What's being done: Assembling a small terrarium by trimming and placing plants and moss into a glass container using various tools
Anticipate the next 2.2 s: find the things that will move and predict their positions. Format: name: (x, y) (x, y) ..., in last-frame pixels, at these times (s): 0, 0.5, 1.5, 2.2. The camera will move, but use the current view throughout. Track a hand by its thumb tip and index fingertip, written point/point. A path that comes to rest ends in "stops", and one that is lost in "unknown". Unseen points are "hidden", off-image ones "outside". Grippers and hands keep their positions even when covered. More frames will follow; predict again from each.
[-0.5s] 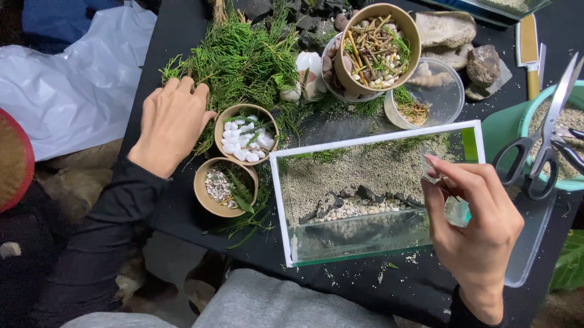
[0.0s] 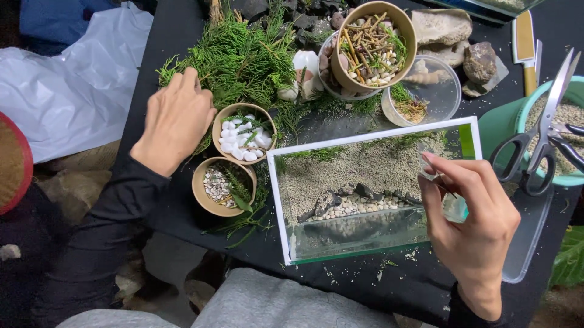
small green conifer sprig: hidden hidden (201, 79) (255, 52)
left hand: (209, 108)/(198, 102) (212, 88)/(187, 81) (194, 104)/(182, 94) (239, 50)/(229, 50)
right hand: (425, 173)/(427, 156) (424, 173)/(426, 156) (428, 174)/(430, 158) (439, 174)/(446, 158)

